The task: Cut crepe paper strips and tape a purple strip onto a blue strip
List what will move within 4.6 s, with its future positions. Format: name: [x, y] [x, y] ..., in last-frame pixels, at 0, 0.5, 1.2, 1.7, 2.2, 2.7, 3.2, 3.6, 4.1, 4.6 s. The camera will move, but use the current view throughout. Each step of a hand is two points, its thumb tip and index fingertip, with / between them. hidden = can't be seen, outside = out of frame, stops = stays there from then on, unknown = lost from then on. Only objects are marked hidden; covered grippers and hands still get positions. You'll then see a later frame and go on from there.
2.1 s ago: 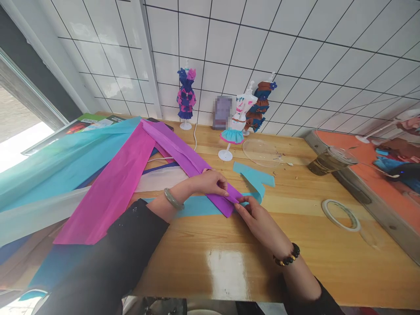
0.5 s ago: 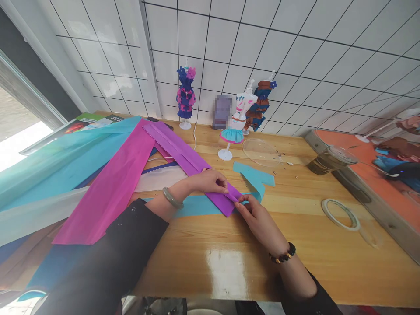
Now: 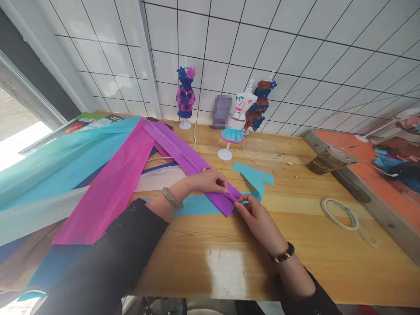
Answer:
purple crepe paper strip: [192, 163] [192, 163] [192, 162] [192, 162] [190, 162] [191, 162] [191, 161] [198, 163] [201, 167] [198, 163]
yellow and black thread snips: [240, 202] [242, 204] [248, 217] [242, 209] [239, 201] [263, 197] [238, 187] [252, 190] [258, 180] [263, 171]
left hand: [228, 192]/[224, 193] [228, 192]/[224, 192] [225, 192]/[223, 192] [218, 187]/[217, 188] [218, 186]/[219, 187] [219, 186]/[218, 187] [218, 187]/[216, 186] [223, 189]/[219, 185] [219, 180]/[214, 178] [225, 182]/[220, 178]
right hand: [237, 202]/[237, 205] [238, 206]/[238, 205] [251, 218]/[248, 224] [241, 211]/[236, 213] [236, 202]/[238, 201] [252, 204]/[253, 206] [234, 194]/[233, 193] [248, 195]/[243, 195] [257, 185]/[252, 183] [261, 175]/[256, 173]

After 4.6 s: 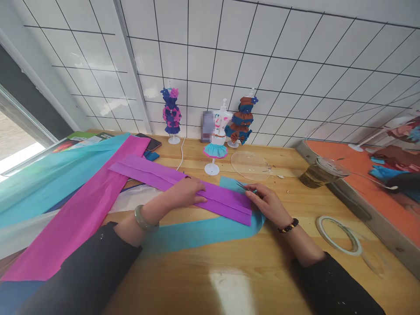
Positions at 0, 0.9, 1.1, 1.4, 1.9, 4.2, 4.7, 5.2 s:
yellow and black thread snips: [249, 188] [255, 214] [255, 212] [254, 211] [253, 210] [246, 207] stops
left hand: [208, 201]/[204, 196] [233, 201]/[230, 203] [232, 200]/[229, 203] [232, 201]/[230, 204] [233, 201]/[232, 204] [235, 197]/[230, 204] [229, 199]/[235, 198] [229, 199]/[234, 198]
right hand: [246, 193]/[242, 189] [256, 218]/[253, 220] [256, 215]/[255, 218] [255, 213]/[256, 216] [247, 212]/[248, 202] [241, 210]/[241, 201] stops

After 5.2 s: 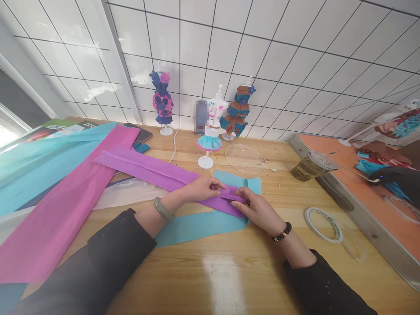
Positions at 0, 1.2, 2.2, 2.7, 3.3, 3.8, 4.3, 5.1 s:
purple crepe paper strip: [174, 179] [174, 178] [173, 175] [172, 173] [171, 184] stops
yellow and black thread snips: [238, 200] [238, 201] [246, 202] [245, 198] [255, 195] [241, 207] [256, 197] [244, 202]
left hand: [223, 193]/[227, 192] [223, 194]/[227, 192] [214, 192]/[214, 191] [201, 190]/[199, 191] [211, 195]/[210, 198] [222, 196]/[222, 199] [221, 194]/[220, 199] [222, 192]/[219, 197]
right hand: [234, 203]/[234, 196] [234, 203]/[235, 198] [239, 204]/[239, 195] [242, 200]/[240, 194] [252, 197]/[249, 196] [241, 205]/[236, 207] [257, 200]/[261, 203] [244, 205]/[249, 208]

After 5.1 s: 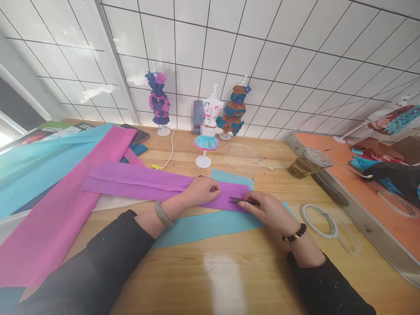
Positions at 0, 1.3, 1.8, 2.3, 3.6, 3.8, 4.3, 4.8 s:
right hand: [242, 203]/[247, 207] [242, 201]/[245, 204] [235, 199]/[239, 199] [232, 200]/[233, 199] stops

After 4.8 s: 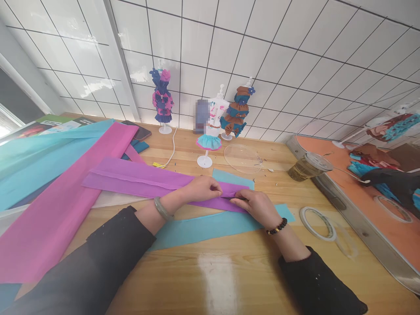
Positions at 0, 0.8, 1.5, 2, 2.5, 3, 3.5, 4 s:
yellow and black thread snips: [236, 199] [236, 198] [231, 199] [227, 197] stops
right hand: [232, 200]/[234, 200] [232, 200]/[233, 201] [231, 201]/[234, 202] [223, 200]/[227, 199] stops

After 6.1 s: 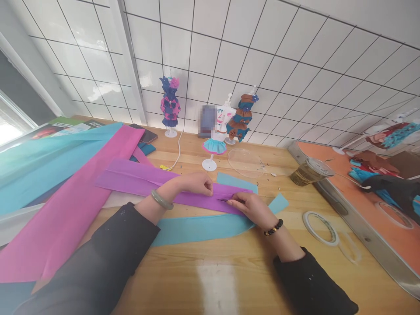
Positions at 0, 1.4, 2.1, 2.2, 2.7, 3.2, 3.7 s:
yellow and black thread snips: [228, 199] [221, 198] stops
right hand: [229, 201]/[231, 205] [218, 200]/[222, 202] stops

